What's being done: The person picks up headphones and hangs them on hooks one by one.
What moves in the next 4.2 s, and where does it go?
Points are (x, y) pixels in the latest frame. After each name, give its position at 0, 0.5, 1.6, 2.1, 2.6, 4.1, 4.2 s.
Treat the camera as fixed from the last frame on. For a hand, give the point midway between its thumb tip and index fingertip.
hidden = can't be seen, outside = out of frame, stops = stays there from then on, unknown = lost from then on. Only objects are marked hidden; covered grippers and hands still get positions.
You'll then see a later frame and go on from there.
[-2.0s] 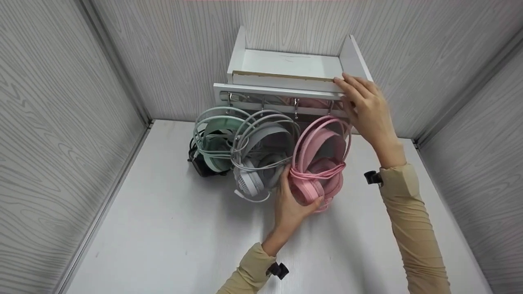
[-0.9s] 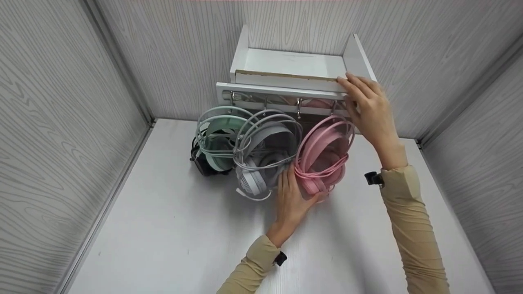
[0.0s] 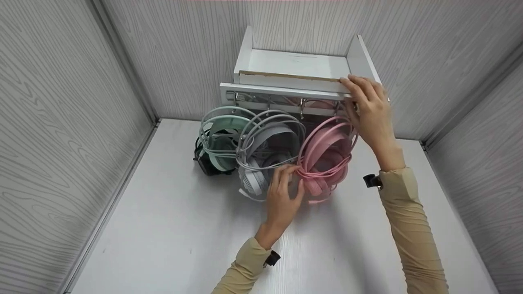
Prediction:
black headphones: (210, 158) (210, 158) (210, 158) (210, 158) (209, 155) (198, 152) (194, 151)
left hand: (299, 170) (271, 169) (180, 159) (190, 157) (194, 153) (185, 156) (180, 158)

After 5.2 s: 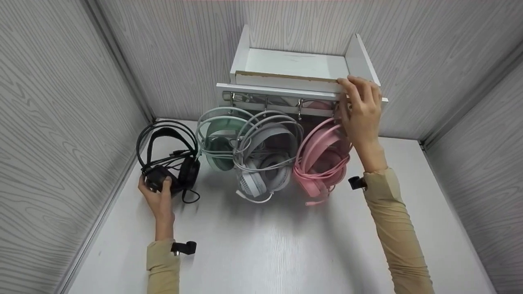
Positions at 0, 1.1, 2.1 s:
black headphones: (168, 158) (147, 166) (175, 159)
left hand: (152, 171) (133, 187) (157, 184)

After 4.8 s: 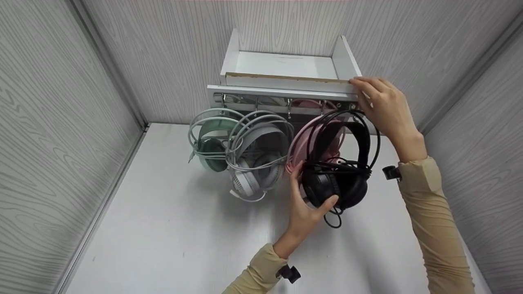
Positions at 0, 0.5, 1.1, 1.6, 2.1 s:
left hand: (315, 175) (333, 181) (336, 183) (332, 179) (327, 177)

